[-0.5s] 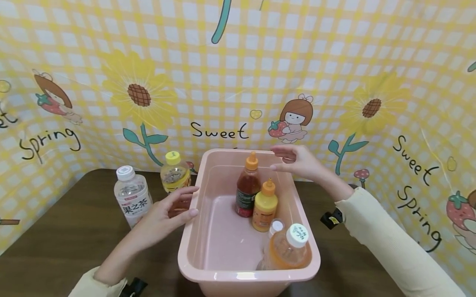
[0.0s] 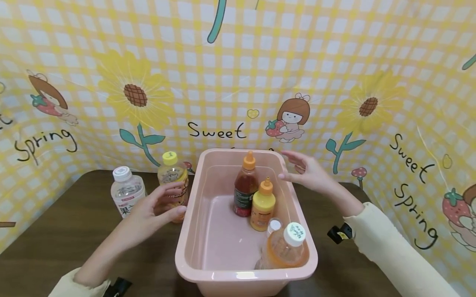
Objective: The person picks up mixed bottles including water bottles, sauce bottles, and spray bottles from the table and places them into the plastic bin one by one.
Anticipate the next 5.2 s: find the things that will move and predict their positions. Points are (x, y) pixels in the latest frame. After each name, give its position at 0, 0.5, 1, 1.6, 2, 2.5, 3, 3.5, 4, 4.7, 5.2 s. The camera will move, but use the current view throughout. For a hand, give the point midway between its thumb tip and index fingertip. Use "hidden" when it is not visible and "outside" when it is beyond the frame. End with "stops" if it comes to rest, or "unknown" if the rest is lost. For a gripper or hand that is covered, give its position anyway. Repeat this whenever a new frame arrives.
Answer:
clear peach tea bottle with white cap and pink label: (129, 197) (129, 197) (129, 197) (129, 197) (136, 203) (136, 203) (133, 204) (129, 203) (125, 199) (128, 191) (128, 183)
left hand: (178, 194) (155, 183) (136, 173) (122, 168) (121, 171) (120, 174) (116, 174) (107, 170) (105, 164) (103, 157) (94, 145)
right hand: (272, 163) (276, 174) (276, 183) stops

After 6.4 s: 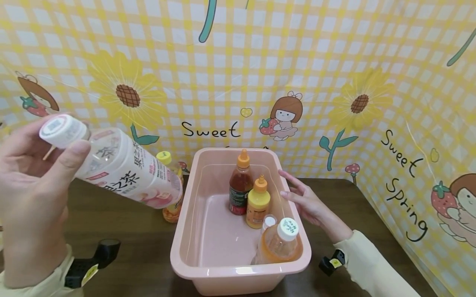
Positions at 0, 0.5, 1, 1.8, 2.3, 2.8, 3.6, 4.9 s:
clear peach tea bottle with white cap and pink label: hidden hidden (148, 171) (182, 186) (194, 197) (199, 204) (206, 213) (209, 232)

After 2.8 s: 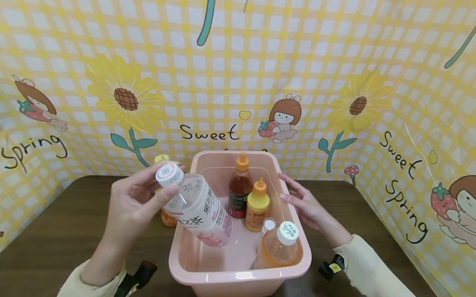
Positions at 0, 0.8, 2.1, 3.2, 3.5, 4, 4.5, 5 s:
clear peach tea bottle with white cap and pink label: (198, 208) (205, 217) (208, 236) stops
left hand: (172, 175) (185, 189) (201, 207) (203, 210) (204, 208) (195, 198) (168, 175) (159, 164)

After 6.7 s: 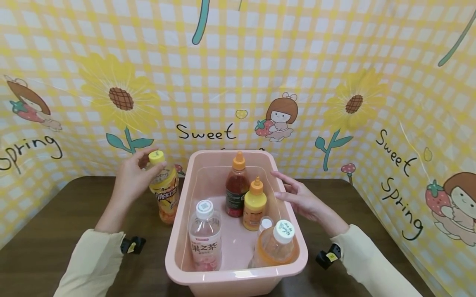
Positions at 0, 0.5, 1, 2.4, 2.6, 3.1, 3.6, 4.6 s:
iced tea bottle with yellow cap and yellow label: (164, 188) (164, 178) (160, 164) (168, 138) (172, 139) (191, 143) (200, 153) (204, 172)
left hand: (156, 154) (153, 143) (146, 128) (141, 93) (146, 92) (159, 100) (171, 114) (185, 139)

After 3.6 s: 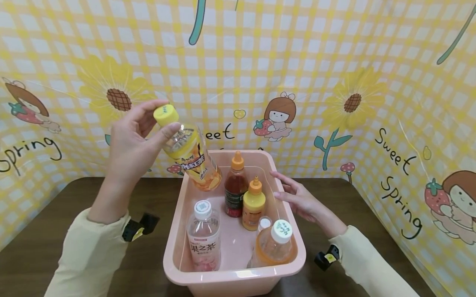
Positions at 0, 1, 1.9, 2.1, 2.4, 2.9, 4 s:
iced tea bottle with yellow cap and yellow label: (190, 152) (198, 171) (202, 185) (203, 187) (204, 191) stops
left hand: (168, 115) (182, 139) (195, 157) (195, 160) (196, 163) (197, 168) (198, 169)

